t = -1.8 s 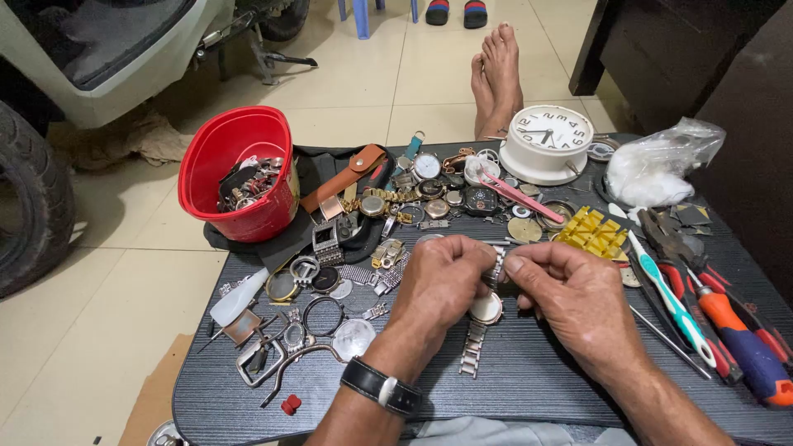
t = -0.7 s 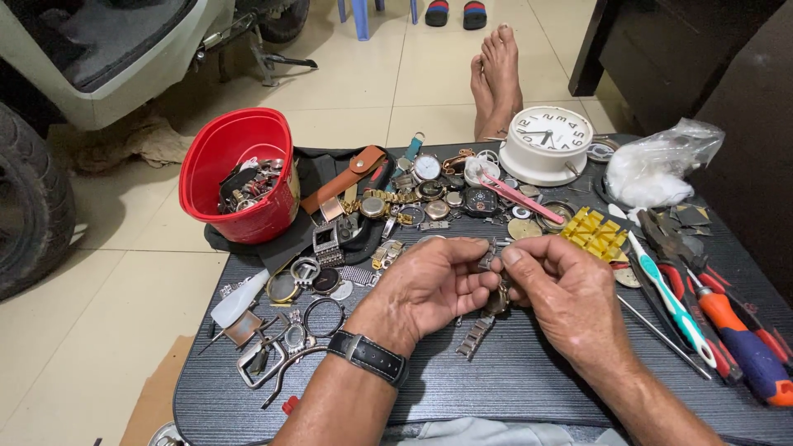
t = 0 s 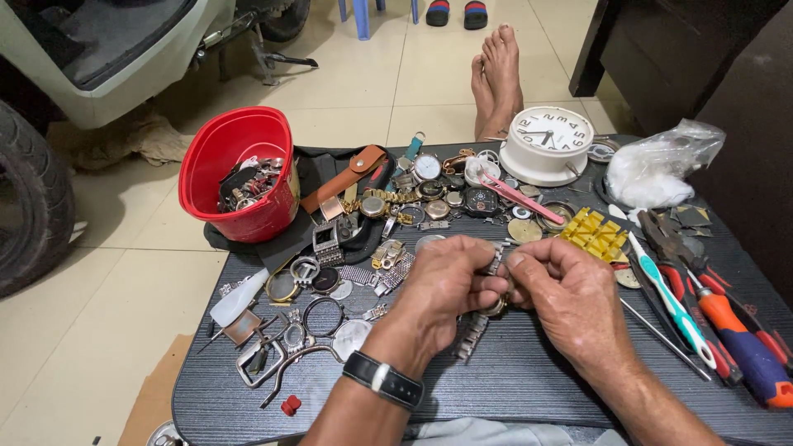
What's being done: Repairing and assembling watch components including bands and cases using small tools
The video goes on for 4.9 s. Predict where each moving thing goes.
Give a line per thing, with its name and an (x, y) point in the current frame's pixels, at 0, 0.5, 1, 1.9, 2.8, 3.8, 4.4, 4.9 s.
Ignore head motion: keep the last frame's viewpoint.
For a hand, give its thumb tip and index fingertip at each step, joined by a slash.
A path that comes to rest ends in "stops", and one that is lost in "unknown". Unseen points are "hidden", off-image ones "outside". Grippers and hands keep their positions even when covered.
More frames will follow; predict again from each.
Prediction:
silver metal-band wristwatch: (491, 304) (487, 309) (488, 311) (483, 320) (486, 309) stops

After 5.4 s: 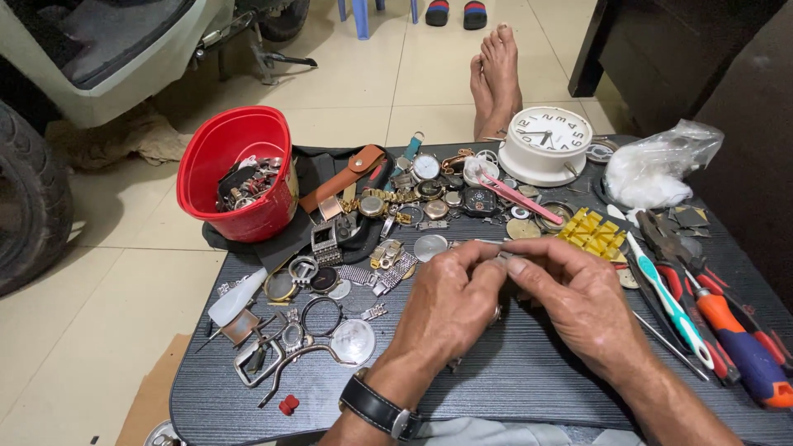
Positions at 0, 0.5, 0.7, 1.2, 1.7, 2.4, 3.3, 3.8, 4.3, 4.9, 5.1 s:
silver metal-band wristwatch: (497, 310) (492, 260) (495, 263) (492, 279) hidden hidden hidden hidden (486, 266) (476, 264) (478, 274)
yellow plastic band holder block: (591, 235) (584, 236) (588, 236) (631, 224) stops
small hammer with thin metal handle: (639, 316) (639, 316) (639, 316) (570, 258) (578, 237) (526, 274) (525, 274) (555, 260) (534, 269) (624, 323) (624, 323)
left hand: (493, 268)/(508, 264) (493, 268)/(485, 251) (496, 270)/(493, 266) (491, 284)/(492, 281) (495, 282)/(493, 290) (501, 284)/(486, 297) (500, 286)/(487, 298) (500, 276)/(497, 284) (479, 229)/(479, 230) (422, 237)/(426, 217) (440, 243)/(444, 237)
right hand: (515, 273)/(502, 252) (569, 247)/(594, 216) (573, 261)/(616, 213) (589, 271)/(611, 265) (608, 260)/(601, 253) (547, 291)/(549, 294) (543, 293)/(542, 289) (577, 277)/(577, 275) (542, 282)/(542, 264) (500, 284)/(508, 262) (506, 269)/(512, 255)

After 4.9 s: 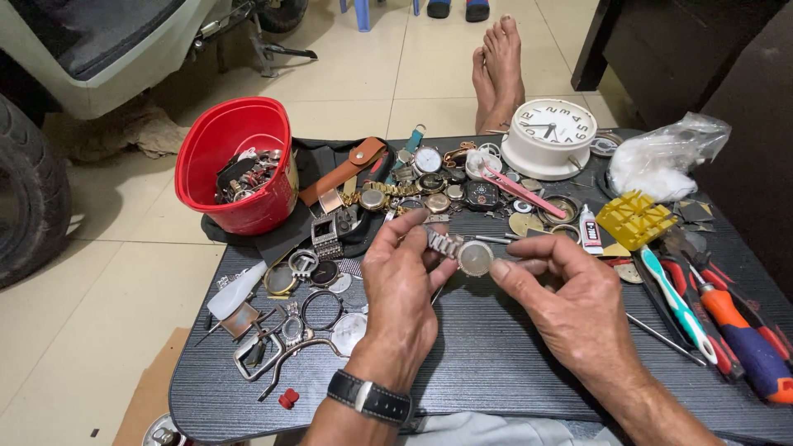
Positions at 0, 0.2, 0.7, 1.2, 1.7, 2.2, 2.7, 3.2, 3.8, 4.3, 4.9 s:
silver metal-band wristwatch: (475, 258) (477, 268) (458, 269) (452, 268) (418, 264) (417, 267) (419, 269) (427, 270) (433, 268) (440, 264) (466, 279)
small metal band link: hidden hidden (490, 256) (458, 237) (456, 241) (456, 241) hidden hidden hidden (470, 246) (475, 244)
left hand: (420, 231)/(425, 211) (438, 237)/(443, 230) (472, 272)/(464, 278) (455, 246)/(466, 248) (405, 220)/(420, 225) (396, 225)/(407, 229) (398, 227)/(409, 231) (407, 228)/(426, 233) (425, 232)/(431, 232) (428, 235)/(441, 241) (460, 255)/(468, 270)
right hand: (499, 278)/(507, 257) (505, 264)/(511, 249) (514, 254)/(510, 221) (506, 263)/(501, 227) (490, 290)/(486, 290) (479, 243)/(480, 240) (481, 245)/(478, 248) (453, 264)/(452, 258) (460, 268)/(460, 265) (473, 244)/(475, 222) (487, 250)/(474, 237)

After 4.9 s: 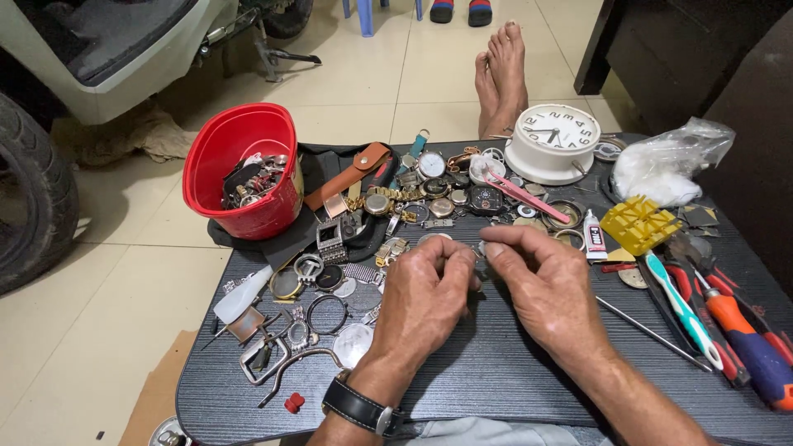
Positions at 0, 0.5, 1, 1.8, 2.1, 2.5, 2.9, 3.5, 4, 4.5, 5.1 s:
silver metal-band wristwatch: (472, 282) (475, 280) (440, 298) (422, 254) (422, 252) (429, 262) (425, 279) (434, 292) stops
small metal band link: (481, 248) (479, 250) (467, 260) stops
left hand: (466, 259)/(475, 274) (465, 265)/(475, 267) (425, 235)/(435, 238) (380, 217)/(392, 212) (378, 219)/(392, 213) (389, 215)/(405, 209) (400, 218)/(405, 219) (426, 228)/(433, 229) (417, 223)/(423, 224) (409, 227)/(415, 229) (408, 229)/(419, 228)
right hand: (493, 254)/(480, 241) (492, 260)/(480, 237) (505, 254)/(501, 238) (477, 287)/(465, 257) (481, 279)/(467, 252) (474, 292)/(460, 271) (491, 280)/(486, 269) (494, 269)/(489, 260) (506, 262)/(508, 268) (522, 259)/(520, 267) (493, 273)/(486, 250)

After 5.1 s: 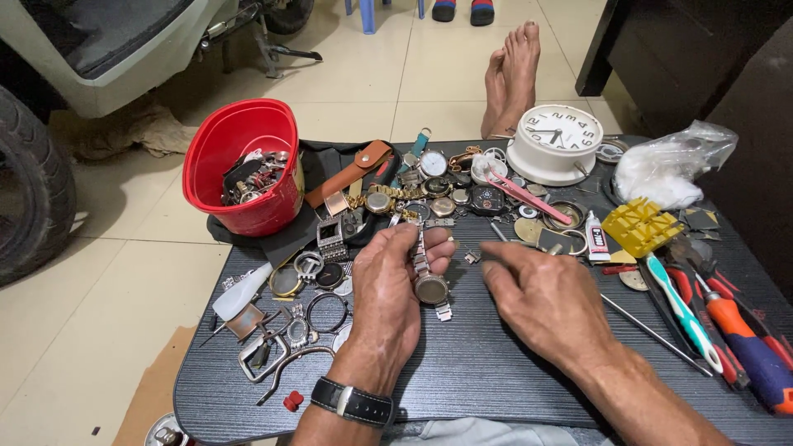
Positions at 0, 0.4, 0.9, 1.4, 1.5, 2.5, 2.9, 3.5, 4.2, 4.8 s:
silver metal-band wristwatch: (431, 290) (427, 288) (432, 302) (430, 299) (430, 299) (429, 298) (431, 300) (433, 298) (451, 305) (449, 308)
small hammer with thin metal handle: (633, 318) (633, 318) (633, 318) (633, 318) (633, 318) (633, 318) (542, 261) (631, 318) stops
thin metal tweezers: hidden hidden hidden hidden (490, 254) (500, 260) (546, 238) (563, 232) (579, 258) (579, 258)
left hand: (409, 227)/(420, 227) (402, 224)/(410, 226) (411, 239)/(419, 241) (408, 236)/(417, 237) (407, 235)/(414, 236) (411, 234)/(421, 235) (411, 235)/(423, 237) (416, 234)/(427, 233) (459, 249)/(469, 257) (460, 253)/(471, 264)
right hand: (493, 273)/(486, 249) (496, 270)/(483, 263) (481, 248)/(481, 252) (486, 237)/(491, 243) (503, 234)/(501, 237) (521, 272)/(532, 278) (559, 249)/(567, 265) (554, 271)/(549, 260) (493, 269)/(498, 228) (488, 272)/(494, 247)

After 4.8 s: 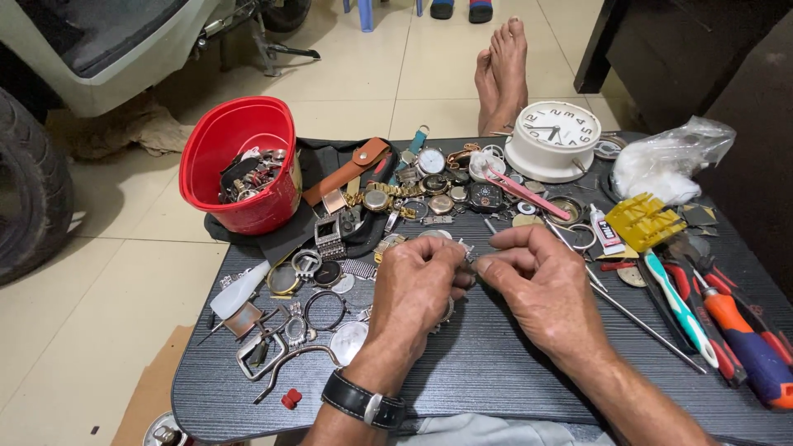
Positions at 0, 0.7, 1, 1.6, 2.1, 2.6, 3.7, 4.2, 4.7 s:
silver metal-band wristwatch: (449, 307) (449, 310) (452, 307) (462, 266) (472, 266) stops
right hand: (487, 271)/(493, 246) (487, 270)/(494, 250) (487, 272)/(496, 254) (492, 264)/(475, 238) (497, 270)/(476, 256) (498, 267)/(477, 245) (469, 262)/(472, 255) (482, 268)/(475, 268) (483, 269)/(478, 273)

